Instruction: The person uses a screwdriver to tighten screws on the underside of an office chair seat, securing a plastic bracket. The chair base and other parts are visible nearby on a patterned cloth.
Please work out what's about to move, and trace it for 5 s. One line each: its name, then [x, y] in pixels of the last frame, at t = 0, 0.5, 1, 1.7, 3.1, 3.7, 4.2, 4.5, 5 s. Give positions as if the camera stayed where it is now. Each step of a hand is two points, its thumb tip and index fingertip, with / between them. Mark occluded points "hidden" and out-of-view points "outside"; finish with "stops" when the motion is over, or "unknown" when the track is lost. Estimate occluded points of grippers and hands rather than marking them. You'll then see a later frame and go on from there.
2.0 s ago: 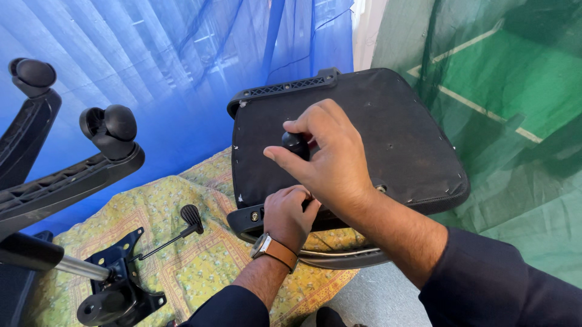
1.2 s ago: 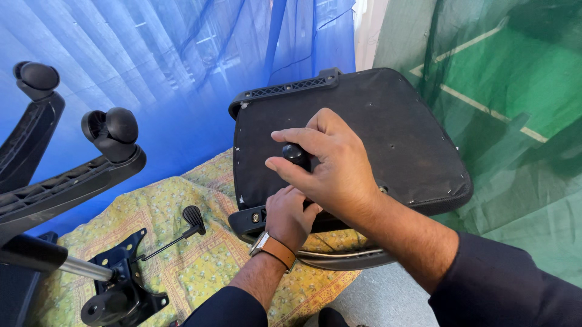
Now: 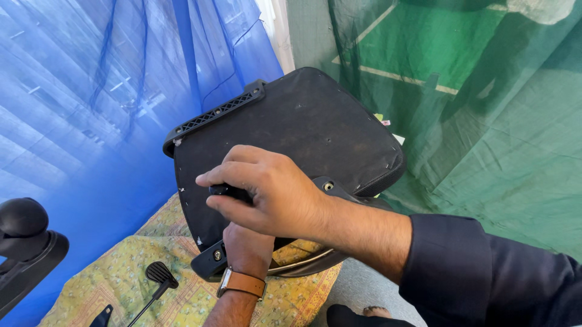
black-handled screwdriver: [235, 193] [240, 176] [231, 185] [226, 201] [210, 179] [226, 182] [240, 187] [234, 187] [231, 193]
left hand: [273, 211]/[263, 201] [276, 217]/[264, 218] [275, 213]/[265, 213] [277, 219]/[266, 214] [277, 221]/[266, 227] stops
right hand: [214, 205]/[204, 180] [219, 192]/[220, 156] [212, 188]/[194, 165] [208, 220]/[194, 192] [204, 190]/[182, 169] [212, 201]/[199, 165] [212, 189]/[200, 162] [232, 172]/[203, 161] [223, 180]/[207, 162]

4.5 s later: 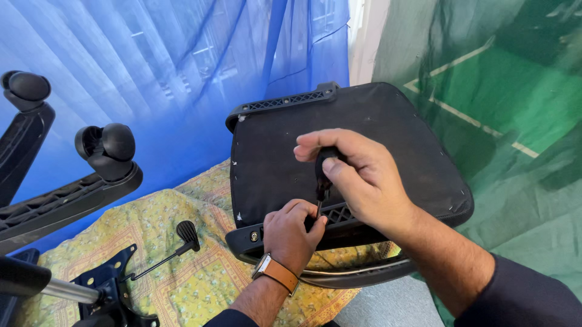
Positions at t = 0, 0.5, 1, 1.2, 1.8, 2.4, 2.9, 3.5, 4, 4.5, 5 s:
black-handled screwdriver: [324, 179] [315, 183] [318, 182] [320, 171] [316, 181] [315, 177] [321, 179] [319, 177] [309, 181] [315, 186] [316, 182]
right hand: [326, 164]/[306, 144] [313, 168]/[303, 146] [316, 167]/[301, 145] [299, 173]/[301, 147] [307, 164]/[303, 132] [305, 170]/[296, 135] [320, 156]/[306, 127] [319, 155]/[311, 122] [296, 169]/[293, 139] [296, 163]/[299, 143] [294, 170]/[300, 144]

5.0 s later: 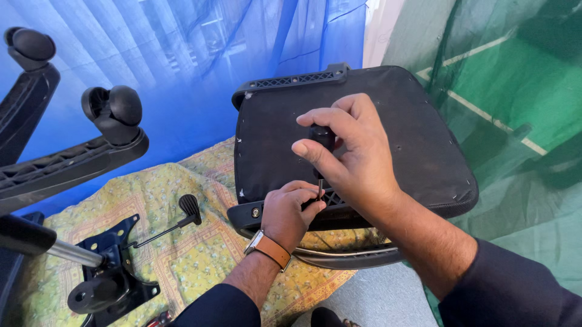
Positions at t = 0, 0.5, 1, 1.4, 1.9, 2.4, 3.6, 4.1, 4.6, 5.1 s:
black-handled screwdriver: [320, 162] [318, 163] [323, 164] [319, 163] [319, 162] [326, 154] [320, 151] [329, 148] [325, 153] [328, 161]
left hand: [323, 205]/[319, 200] [326, 203]/[316, 203] [326, 203]/[318, 200] [329, 201]/[316, 198] [329, 203]/[322, 200] [330, 200]/[317, 200] [333, 203]/[317, 201] [334, 200]/[317, 198] [323, 202]/[315, 199] [319, 203]/[316, 195]
right hand: [299, 148]/[307, 121] [320, 139]/[307, 116] [305, 139]/[312, 121] [319, 132]/[307, 120] [315, 136]/[299, 120] [306, 140]/[300, 124] [295, 154]/[301, 123] [306, 144]/[313, 109] [327, 136]/[322, 101] [331, 153]/[330, 109]

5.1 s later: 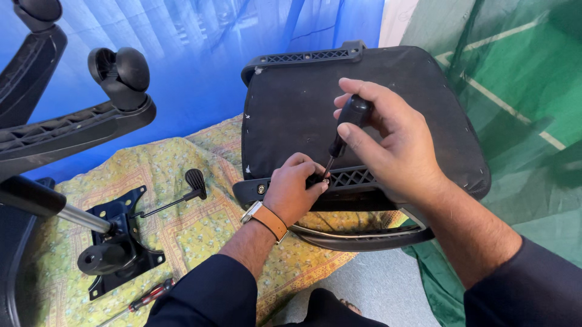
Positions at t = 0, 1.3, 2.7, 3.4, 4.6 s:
black-handled screwdriver: [340, 139] [403, 117] [272, 228] [199, 248] outside
metal screw: [324, 181] hidden hidden hidden outside
left hand: [326, 185]/[323, 177] [318, 166]/[313, 163] [186, 269]/[188, 262] [177, 272]/[170, 274] outside
right hand: [344, 131]/[346, 84] [445, 84]/[471, 60] [258, 240]/[252, 220] [173, 267]/[173, 259] outside

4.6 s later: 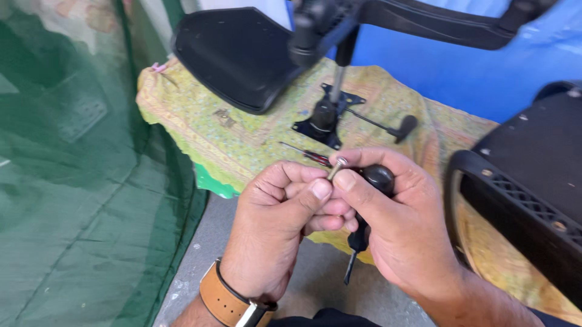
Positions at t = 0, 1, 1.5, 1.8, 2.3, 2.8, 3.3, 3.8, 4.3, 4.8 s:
black-handled screwdriver: [363, 225] [179, 131] [198, 119] [212, 130] [224, 133] [219, 137] [237, 138] [356, 186] [486, 211] outside
metal screw: [336, 169] [155, 101] [191, 89] [211, 98] [227, 109] hidden hidden hidden hidden hidden
left hand: [321, 182]/[326, 177] [151, 114]/[156, 115] [185, 99]/[189, 95] [203, 109]/[212, 105] [204, 113]/[222, 110] [206, 111]/[216, 115] [234, 124]/[244, 129] [345, 173]/[355, 175] [400, 181]/[407, 176] [450, 180]/[452, 135]
right hand: [349, 178]/[341, 164] [159, 106]/[161, 109] [189, 90]/[194, 94] [208, 100]/[213, 105] [224, 111]/[229, 114] [237, 111]/[241, 116] [263, 112]/[267, 118] [380, 148]/[381, 154] [519, 165]/[519, 172] outside

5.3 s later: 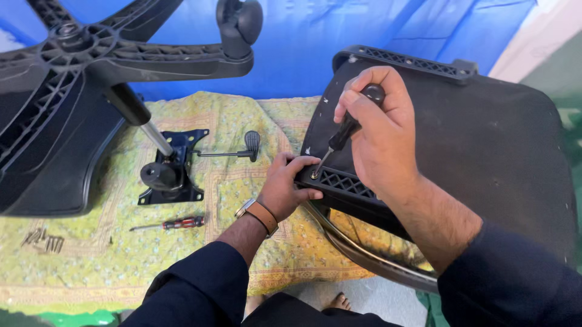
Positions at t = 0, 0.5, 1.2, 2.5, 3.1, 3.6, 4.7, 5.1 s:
black-handled screwdriver: [344, 133] [334, 135] [328, 138] [317, 151] [316, 152] stops
left hand: [318, 199]/[316, 162] [317, 205]/[316, 168] [314, 206]/[318, 173] [314, 209]/[320, 176] stops
right hand: [349, 96]/[359, 87] [338, 95]/[350, 87] [329, 102]/[343, 94] [323, 106]/[326, 121] [330, 76]/[336, 123] [303, 127]/[325, 113] [345, 73]/[343, 127] [347, 91]/[338, 127]

